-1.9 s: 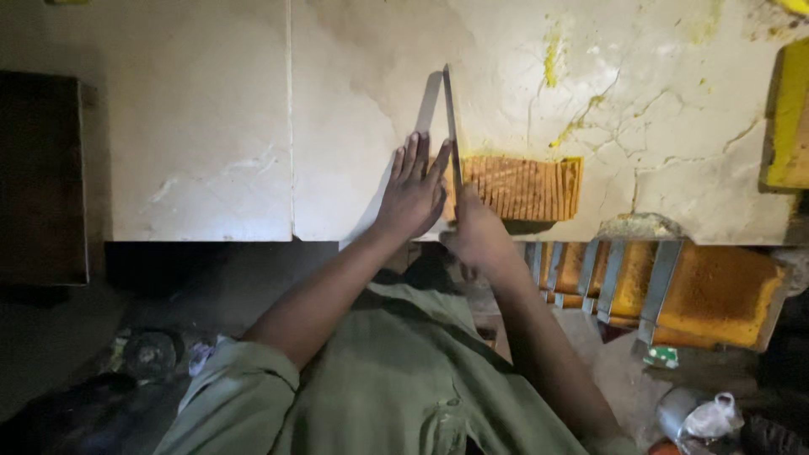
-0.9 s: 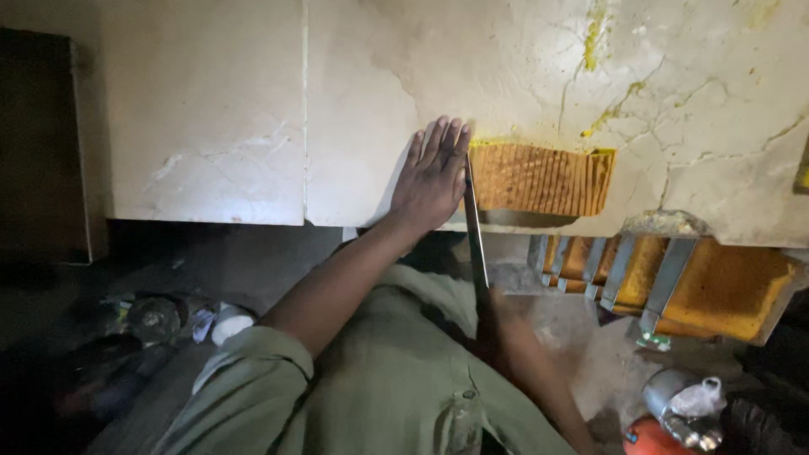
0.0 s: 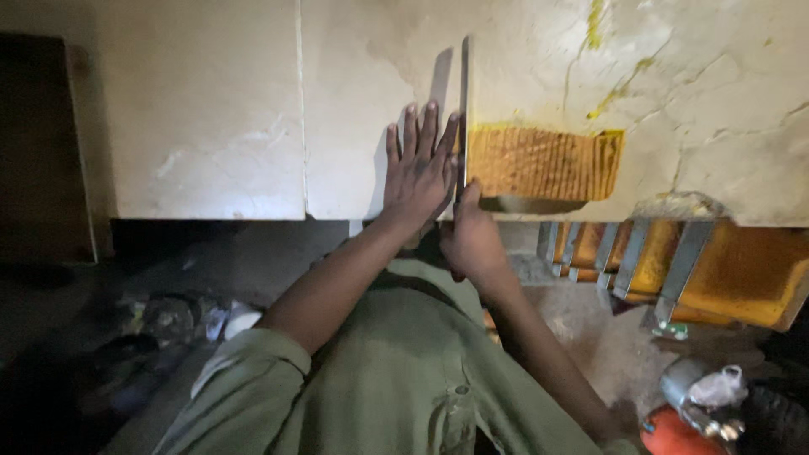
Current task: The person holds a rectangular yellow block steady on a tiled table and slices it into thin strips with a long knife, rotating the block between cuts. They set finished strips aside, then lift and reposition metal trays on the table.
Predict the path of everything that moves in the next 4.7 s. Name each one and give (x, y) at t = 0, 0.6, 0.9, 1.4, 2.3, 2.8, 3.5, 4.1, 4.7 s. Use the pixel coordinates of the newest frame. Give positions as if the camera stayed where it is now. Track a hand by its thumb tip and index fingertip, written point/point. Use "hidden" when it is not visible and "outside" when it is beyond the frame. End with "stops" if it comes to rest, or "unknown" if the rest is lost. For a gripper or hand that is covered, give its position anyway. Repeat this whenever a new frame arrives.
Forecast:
long knife: (464, 136) (477, 134) (593, 169) (631, 119) outside (545, 55) (667, 248) (748, 287) (774, 209)
yellow cake block: (531, 163) (525, 160) (511, 152) outside stops
yellow cake block: outside outside outside outside outside outside outside outside (711, 89)
cake end slice: hidden (434, 154) (418, 149) (543, 17) outside outside outside outside hidden
left hand: (452, 161)/(451, 114) (431, 150)/(416, 110) (426, 189)/(434, 147) (515, 133)/(526, 64) (257, 30)/outside (277, 56)/(245, 17) (670, 219)/(709, 193) outside (701, 132)/(745, 52)
right hand: (448, 230)/(467, 209) (447, 229)/(478, 196) (536, 249)/(558, 231) (609, 208)/(617, 187) outside (608, 99)/(605, 92) (665, 303)/(670, 300) (740, 328)/(733, 333) (775, 265)/(774, 264)

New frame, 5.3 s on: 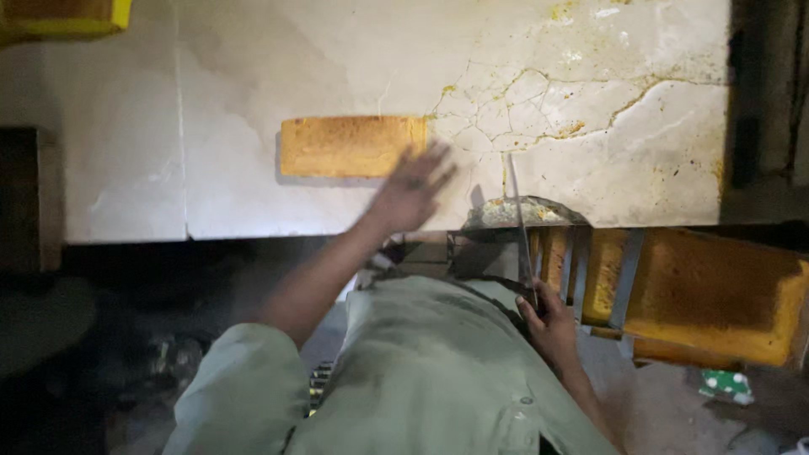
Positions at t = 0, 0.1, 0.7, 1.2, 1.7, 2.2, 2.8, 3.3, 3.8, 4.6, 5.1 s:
long knife: (522, 234) (507, 230) (428, 159) (427, 236) (479, 228) (462, 212) (373, 70) (375, 115) (378, 232) (361, 240) (510, 82)
yellow cake block: (354, 147) (355, 147) (343, 187) (341, 185) (344, 194) (346, 142) (348, 142) (340, 138) (340, 133) outside (299, 13)
small yellow cake trimming: hidden hidden hidden (418, 177) (442, 126) (457, 33) (457, 33) (457, 33) (457, 33) (457, 33) hidden
left hand: (439, 212)/(455, 164) (422, 184)/(429, 120) (415, 190)/(410, 148) (413, 192)/(408, 149) (419, 182)/(413, 178) (376, 96)/(368, 56) (371, 106)/(368, 66) (362, 156)/(358, 112) (357, 176)/(353, 135) (305, 85)/(297, 47) (331, 23)/outside
right hand: (521, 300)/(531, 282) (505, 293)/(515, 284) (435, 233)/(447, 212) (423, 318)/(439, 289) (458, 289)/(473, 281) (460, 278)/(479, 249) (365, 133)/(381, 118) (374, 188)/(386, 168) (369, 316)/(390, 276) (418, 262)/(420, 237) (514, 154)/(512, 141)

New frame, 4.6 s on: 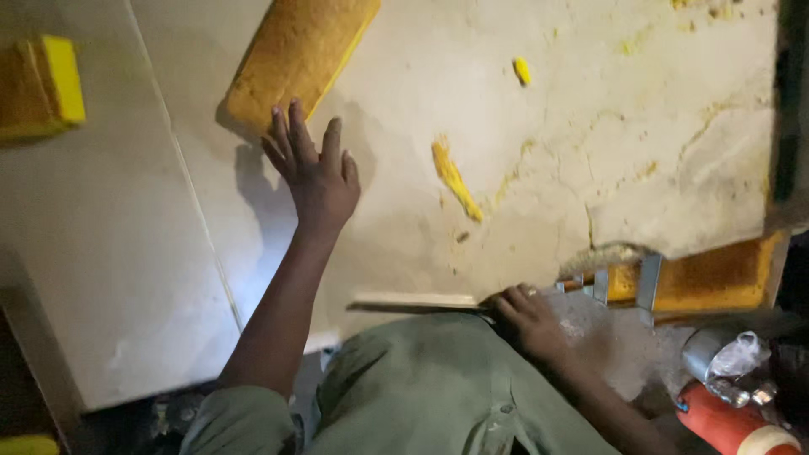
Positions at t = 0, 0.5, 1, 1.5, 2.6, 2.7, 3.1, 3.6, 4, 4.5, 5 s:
long knife: (427, 305) (571, 122) (677, 172) (502, 249) (492, 200) (496, 212) (494, 241) (521, 303) (483, 203) (488, 258) (506, 296)
yellow cake block: (303, 51) (304, 54) (447, 247) (437, 270) (436, 264) stops
left hand: (349, 158)/(339, 119) (349, 64)/outside (485, 272)/(493, 206) (491, 292)/(492, 231) (497, 249)/(492, 213) (499, 253)/(486, 218) (496, 254)/(485, 216) (490, 256)/(479, 219) (488, 247)/(477, 211) (484, 252)/(470, 215) (480, 255)/(468, 217)
right hand: (498, 319)/(495, 294) (586, 201)/(585, 189) (672, 237)/(687, 242) (516, 319)/(523, 299) (508, 285)/(514, 256) (509, 300)/(519, 261) (514, 320)/(519, 280) (542, 385)/(545, 350) (500, 288)/(510, 255) (500, 344)/(512, 301) (518, 366)/(521, 338)

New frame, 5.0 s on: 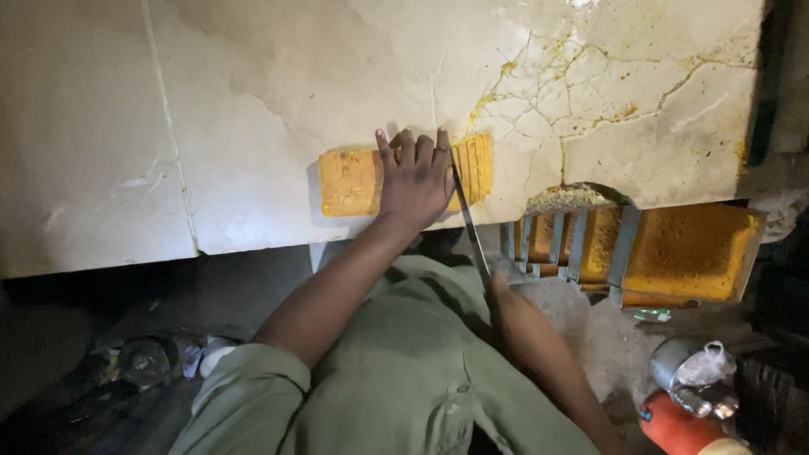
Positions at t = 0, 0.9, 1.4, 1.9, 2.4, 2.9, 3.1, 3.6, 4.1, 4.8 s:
long knife: (471, 227) (447, 172) (463, 227) (435, 152) (431, 128) (430, 181) (420, 118) (426, 170) (437, 217) (428, 209)
left hand: (448, 176)/(440, 133) (442, 171)/(431, 130) (438, 173)/(427, 131) (432, 171)/(418, 127) (424, 166)/(412, 121) (424, 171)/(410, 128) (418, 160)/(406, 118) (418, 172)/(404, 128) (413, 173)/(399, 129) (408, 175)/(394, 132)
right hand: (475, 297)/(482, 274) (455, 256)/(473, 216) (473, 320)/(489, 272) (444, 248)/(455, 212) (443, 227)/(454, 190) (450, 266)/(458, 224) (428, 216)/(441, 179) (441, 259)/(455, 214) (441, 298)/(453, 264) (437, 298)/(451, 253)

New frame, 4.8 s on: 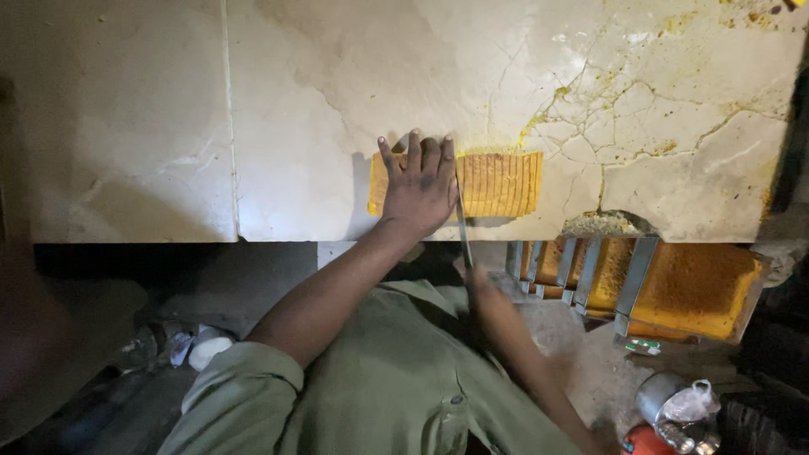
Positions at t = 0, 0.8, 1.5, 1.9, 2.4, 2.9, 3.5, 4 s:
long knife: (463, 221) (451, 169) (446, 158) (448, 228) (435, 133) (436, 154) (434, 180) (437, 227)
left hand: (452, 186)/(444, 142) (446, 181)/(438, 135) (438, 176)/(432, 132) (432, 175)/(424, 133) (429, 172)/(422, 129) (428, 175)/(420, 134) (425, 180)/(413, 136) (419, 182)/(410, 139)
right hand: (464, 310)/(481, 267) (450, 263)/(468, 223) (439, 249)/(460, 211) (444, 321)/(463, 259) (426, 241)/(452, 196) (431, 253)/(451, 213) (442, 275)/(459, 233) (437, 296)/(450, 284)

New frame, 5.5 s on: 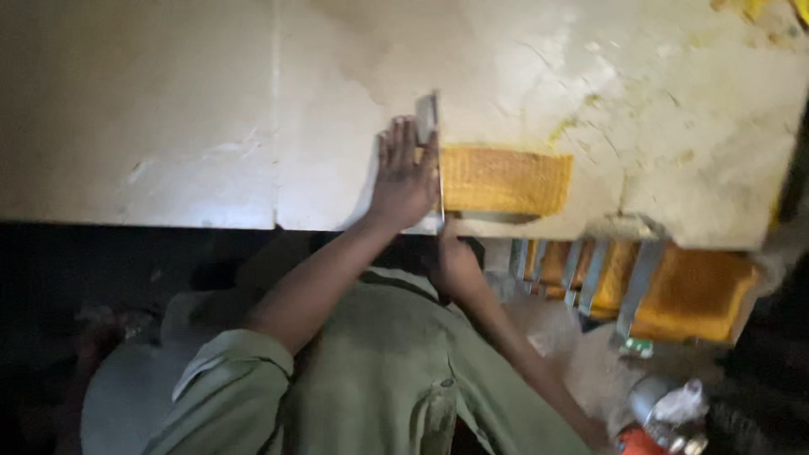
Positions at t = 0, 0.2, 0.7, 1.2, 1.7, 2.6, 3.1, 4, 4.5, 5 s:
long knife: (440, 174) (464, 167) (585, 193) (512, 144) (509, 136) (507, 195) (501, 138) (541, 135) (656, 118) hidden
yellow cake block: (487, 179) (490, 180) (576, 175) (567, 176) (563, 177) (569, 179) (567, 177) (557, 174) stops
cake end slice: hidden hidden hidden hidden hidden hidden hidden (483, 151) (444, 152) hidden
left hand: (435, 173)/(432, 128) (424, 171)/(423, 121) (514, 177)/(522, 136) (492, 176)/(496, 135) (504, 174)/(504, 134) (498, 178)/(501, 134) (492, 170)/(491, 126) (491, 159)/(473, 131) (450, 156)/(437, 155) (597, 115)/(585, 81)
right hand: (436, 258)/(450, 225) (449, 265)/(473, 238) (554, 267)/(571, 250) (505, 229)/(516, 209) (498, 224)/(513, 201) (506, 281)/(520, 245) (491, 230)/(512, 193) (533, 238)/(543, 231) (618, 170)/(616, 150) (578, 155)/(576, 141)

